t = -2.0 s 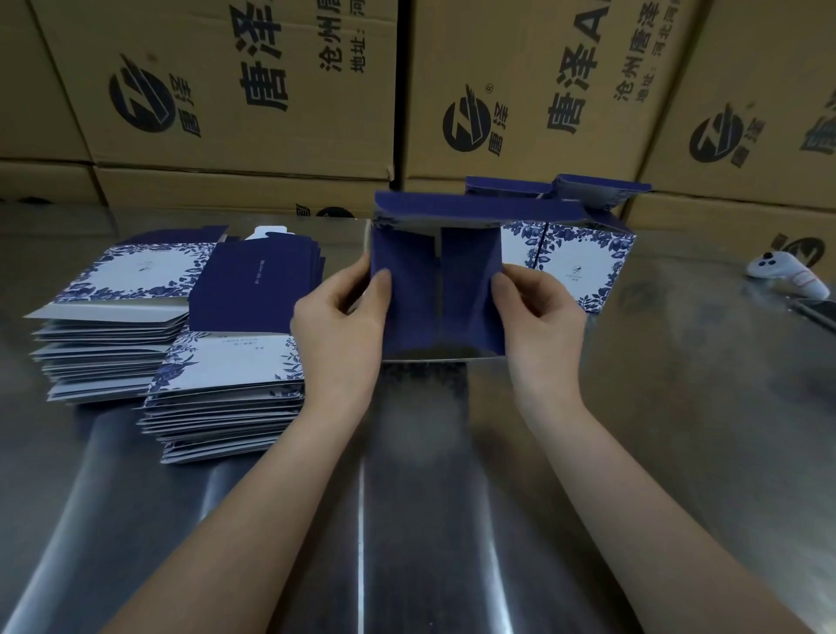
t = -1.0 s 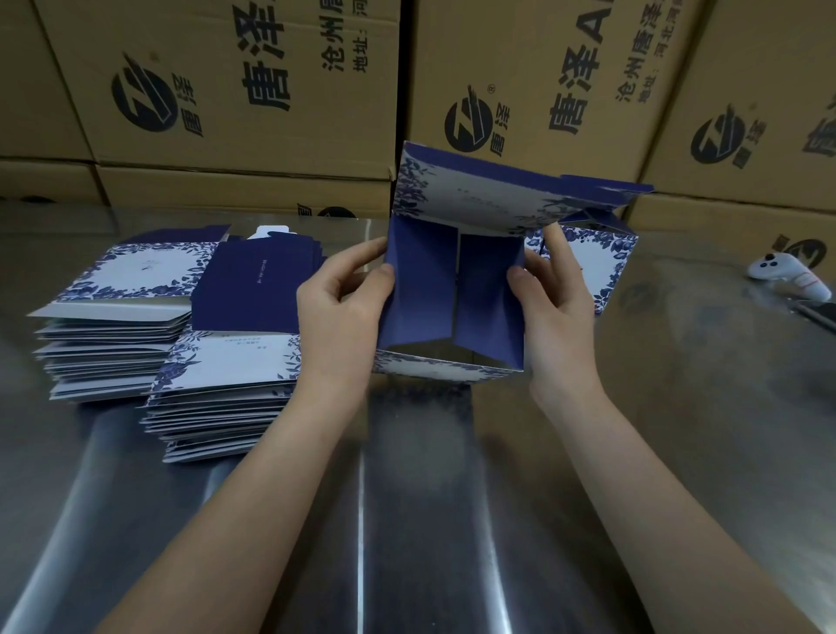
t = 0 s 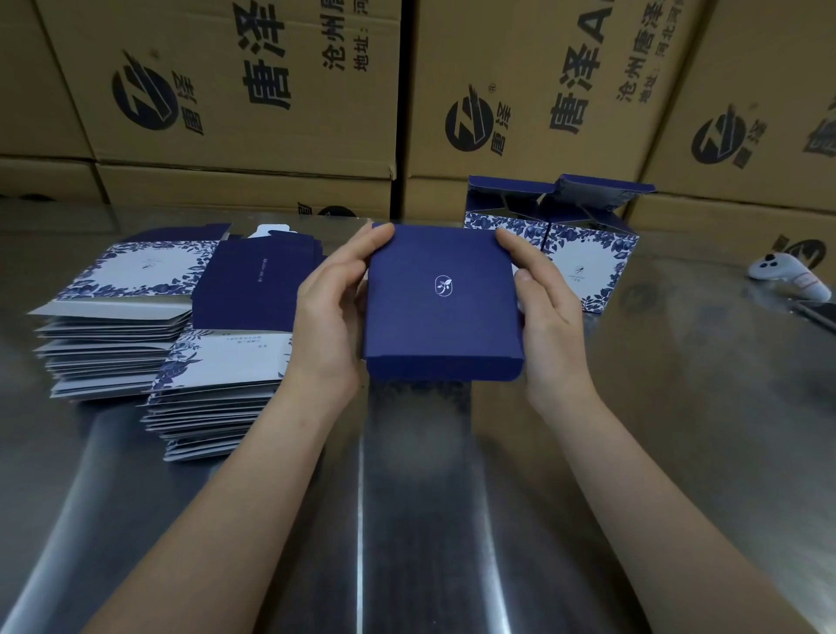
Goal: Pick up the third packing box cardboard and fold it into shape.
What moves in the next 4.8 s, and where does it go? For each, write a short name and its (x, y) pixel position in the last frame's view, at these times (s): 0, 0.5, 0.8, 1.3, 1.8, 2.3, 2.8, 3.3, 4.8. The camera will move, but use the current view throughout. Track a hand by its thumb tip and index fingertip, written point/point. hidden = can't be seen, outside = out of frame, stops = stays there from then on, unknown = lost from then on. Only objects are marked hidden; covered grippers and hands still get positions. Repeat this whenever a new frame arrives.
navy and white floral packing box: (443, 301) (435, 294) (430, 290) (432, 297) (434, 316) (434, 317) (436, 313) (439, 312) (491, 231)
left hand: (360, 270)/(393, 235) (385, 286)/(387, 214) (385, 283)/(389, 238) (404, 283)/(384, 237) (417, 293)/(420, 262) (416, 294)/(420, 274) (418, 298)/(426, 280) (408, 297)/(422, 269) (412, 336)/(433, 333)
right hand: (517, 271)/(492, 233) (485, 281)/(481, 241) (483, 280)/(473, 261) (470, 294)/(471, 269) (475, 298)/(477, 270) (475, 291)/(473, 267) (470, 295)/(466, 272) (462, 301)/(461, 277) (518, 209)/(507, 200)

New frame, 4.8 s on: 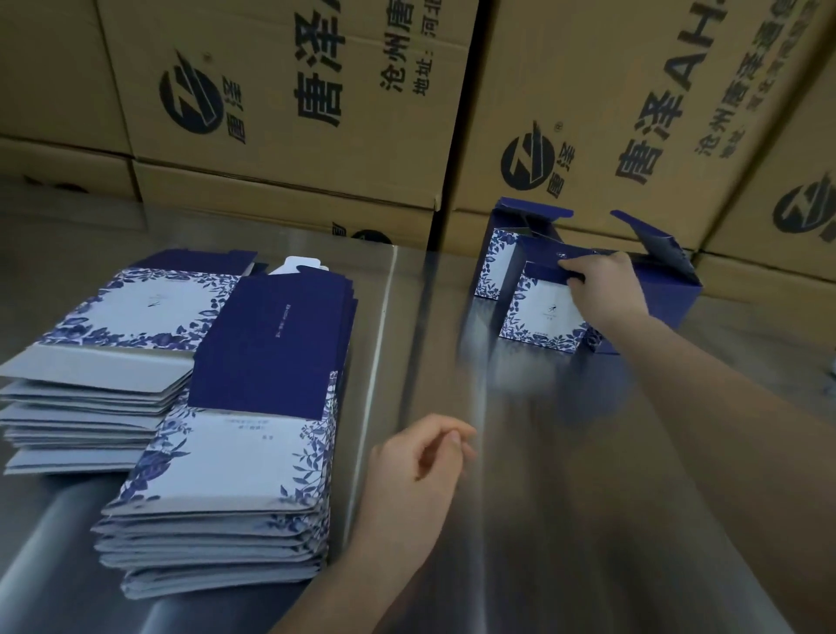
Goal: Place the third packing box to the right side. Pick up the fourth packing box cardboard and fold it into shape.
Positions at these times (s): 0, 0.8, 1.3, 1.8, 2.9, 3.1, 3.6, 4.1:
navy and white floral packing box: (229, 350) (229, 350) (247, 353) (373, 353) (488, 293) (487, 289) (484, 342) (446, 373)
right hand: (581, 274)/(568, 260) (424, 319)/(416, 308) (310, 413)/(347, 354) (482, 409)/(470, 362) (624, 420)/(640, 342) (642, 429)/(652, 339) (625, 405)/(605, 349) (565, 421)/(562, 356)

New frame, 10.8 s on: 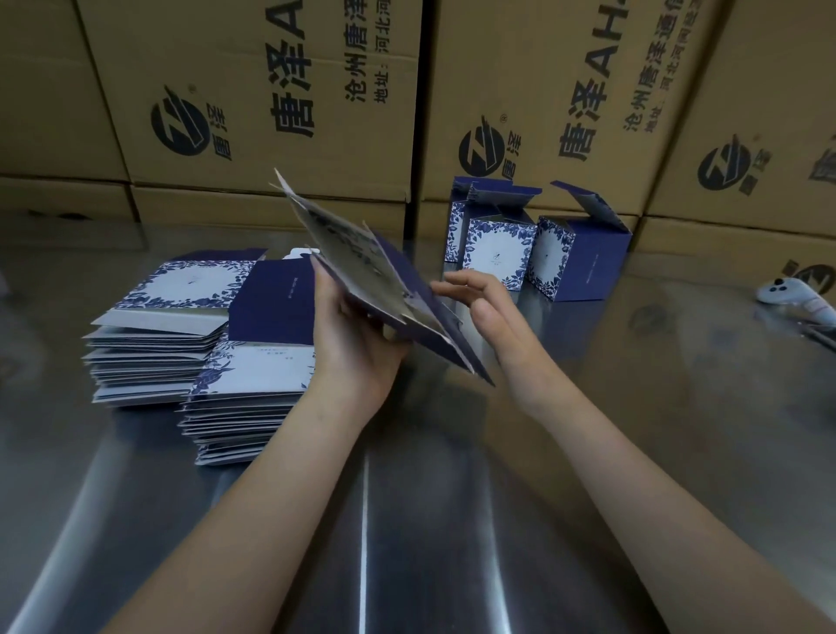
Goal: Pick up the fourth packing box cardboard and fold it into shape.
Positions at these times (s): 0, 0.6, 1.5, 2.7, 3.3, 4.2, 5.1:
navy and white floral packing box: (389, 285) (434, 287) (452, 258) (448, 261) (474, 268) (465, 275) (452, 277)
left hand: (328, 255)/(370, 249) (378, 261)/(420, 262) (383, 271)/(422, 258) (362, 253)/(404, 245) (419, 280)/(417, 246) (403, 274)/(384, 228) (391, 285)/(361, 214)
right hand: (451, 299)/(441, 285) (525, 262)/(499, 250) (485, 293)/(510, 239) (523, 276)/(516, 234) (539, 276)/(526, 245) (525, 278)/(512, 269) (503, 293)/(524, 257)

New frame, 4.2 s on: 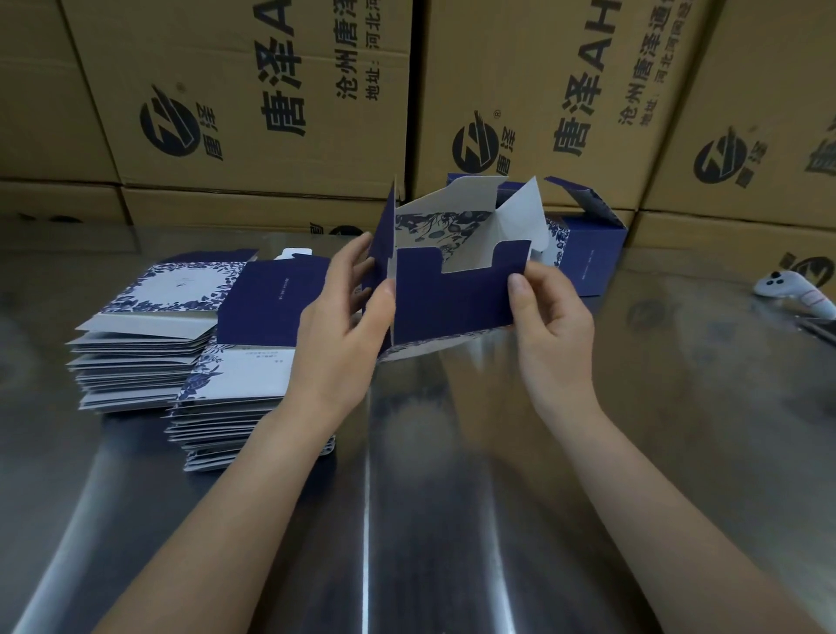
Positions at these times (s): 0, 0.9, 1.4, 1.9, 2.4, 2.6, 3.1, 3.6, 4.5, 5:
navy and white floral packing box: (455, 275) (442, 277) (443, 277) (462, 290) (465, 291) (464, 295) (448, 299) (443, 302) (440, 312) (445, 314)
left hand: (391, 275)/(372, 228) (379, 286)/(346, 214) (384, 294)/(362, 219) (411, 315)/(416, 249) (433, 320)/(438, 262) (439, 316)/(434, 262) (404, 306)/(418, 269) (398, 311)/(403, 274) (394, 313)/(378, 272) (403, 313)/(385, 273)
right hand: (516, 276)/(502, 267) (494, 292)/(515, 255) (492, 299)/(505, 260) (503, 300)/(498, 239) (509, 286)/(514, 223) (517, 282)/(506, 226) (488, 298)/(505, 233) (483, 305)/(507, 236) (478, 309)/(502, 257) (482, 308)/(524, 231)

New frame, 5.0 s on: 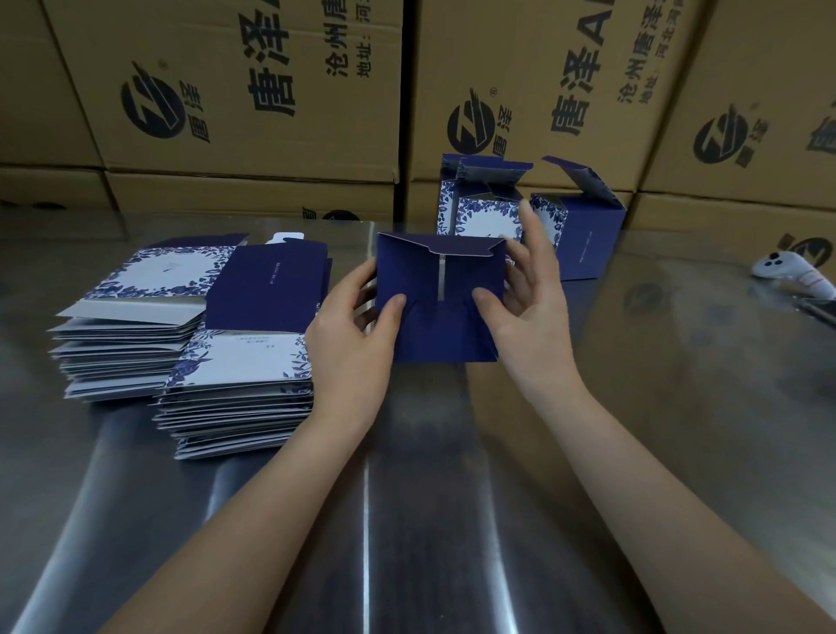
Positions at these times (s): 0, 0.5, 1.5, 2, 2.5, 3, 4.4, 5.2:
navy and white floral packing box: (440, 295) (434, 293) (435, 299) (434, 302) (433, 305) (429, 293) (436, 226) (439, 273)
left hand: (397, 295)/(379, 254) (391, 291)/(372, 245) (418, 310)/(366, 227) (412, 313)/(375, 236) (406, 314)/(371, 250) (413, 314)/(371, 241) (422, 313)/(411, 246) (339, 249)/(372, 249)
right hand: (479, 290)/(522, 208) (478, 273)/(467, 242) (457, 301)/(486, 237) (452, 303)/(482, 259) (452, 303)/(481, 264) (453, 304)/(479, 255) (475, 283)/(498, 271) (527, 278)/(486, 276)

